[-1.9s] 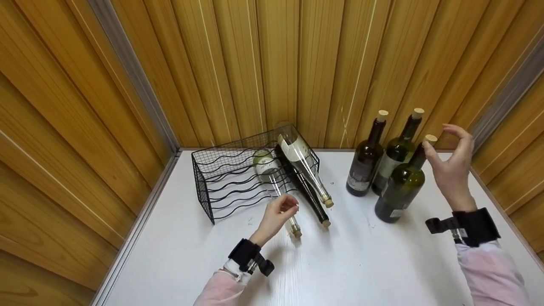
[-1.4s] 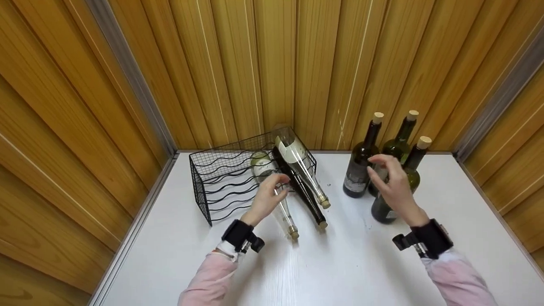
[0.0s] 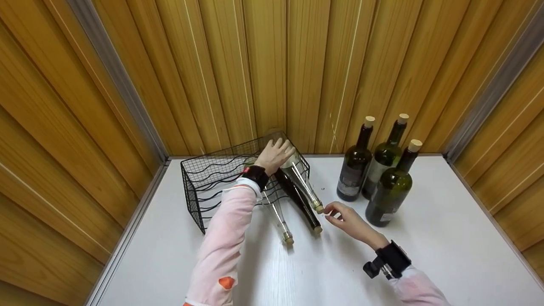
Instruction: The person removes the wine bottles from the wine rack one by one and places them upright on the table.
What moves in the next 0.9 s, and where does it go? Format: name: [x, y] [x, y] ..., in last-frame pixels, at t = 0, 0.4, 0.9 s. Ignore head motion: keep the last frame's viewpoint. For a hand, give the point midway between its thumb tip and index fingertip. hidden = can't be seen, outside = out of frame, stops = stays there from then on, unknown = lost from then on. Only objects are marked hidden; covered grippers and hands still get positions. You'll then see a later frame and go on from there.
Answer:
left hand: [291, 157] [301, 159] [301, 161]
right hand: [329, 217] [325, 226] [325, 229]

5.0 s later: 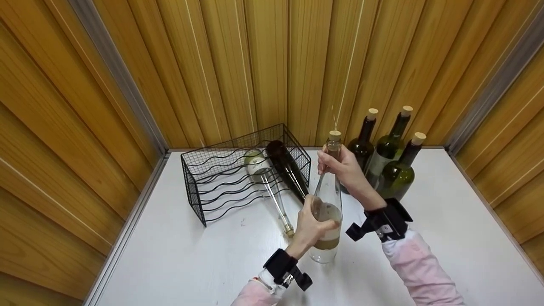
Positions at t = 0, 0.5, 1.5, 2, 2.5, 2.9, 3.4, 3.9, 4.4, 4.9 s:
clear glass wine bottle with white and gold label: [327, 202] [331, 203] [356, 189] [360, 183] [364, 181] [363, 180] [364, 181] [367, 178] stops
left hand: [335, 216] [339, 217] [333, 215] [330, 216] [328, 215] [329, 212] [327, 207] [318, 198] [276, 168] [213, 160]
right hand: [325, 158] [329, 161] [362, 151] [370, 147] [374, 145] [375, 145] [375, 141] [399, 136] [346, 168] [321, 184]

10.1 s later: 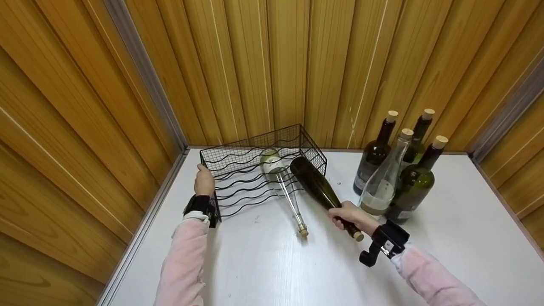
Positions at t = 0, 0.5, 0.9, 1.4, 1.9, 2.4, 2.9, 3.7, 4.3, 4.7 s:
tall dark tapered wine bottle: [321, 190] [326, 195] [334, 196] [344, 198] [351, 202] [354, 197] stops
left hand: [207, 172] [207, 172] [207, 173] [207, 173] [207, 173] [207, 172] [207, 173] [274, 167] [333, 205] [345, 208]
right hand: [335, 220] [343, 221] [354, 223] [371, 222] [385, 219] [393, 203] [392, 197] [394, 193] [394, 191] [390, 191]

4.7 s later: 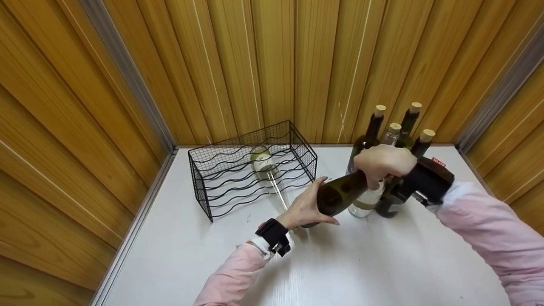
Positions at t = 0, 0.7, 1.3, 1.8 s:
tall dark tapered wine bottle: [343, 192] [343, 191] [341, 188] [330, 176]
left hand: [336, 204] [333, 204] [327, 202] [326, 195]
right hand: [380, 186] [375, 191] [334, 153] [359, 98]

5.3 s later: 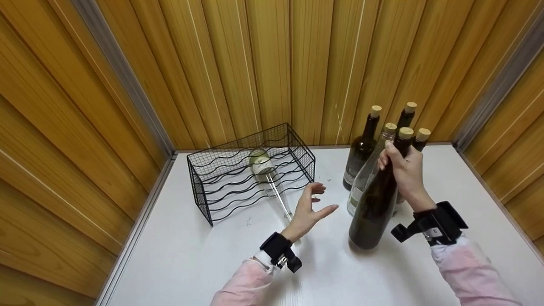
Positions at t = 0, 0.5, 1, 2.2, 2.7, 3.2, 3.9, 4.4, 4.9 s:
tall dark tapered wine bottle: [378, 196] [403, 201] [411, 200] stops
left hand: [334, 198] [329, 198] [327, 199] [314, 186] [272, 168] [239, 163] [197, 182] stops
right hand: [391, 152] [421, 157] [432, 162] [428, 163] [441, 150] [432, 144] [324, 174] [311, 185] [296, 200]

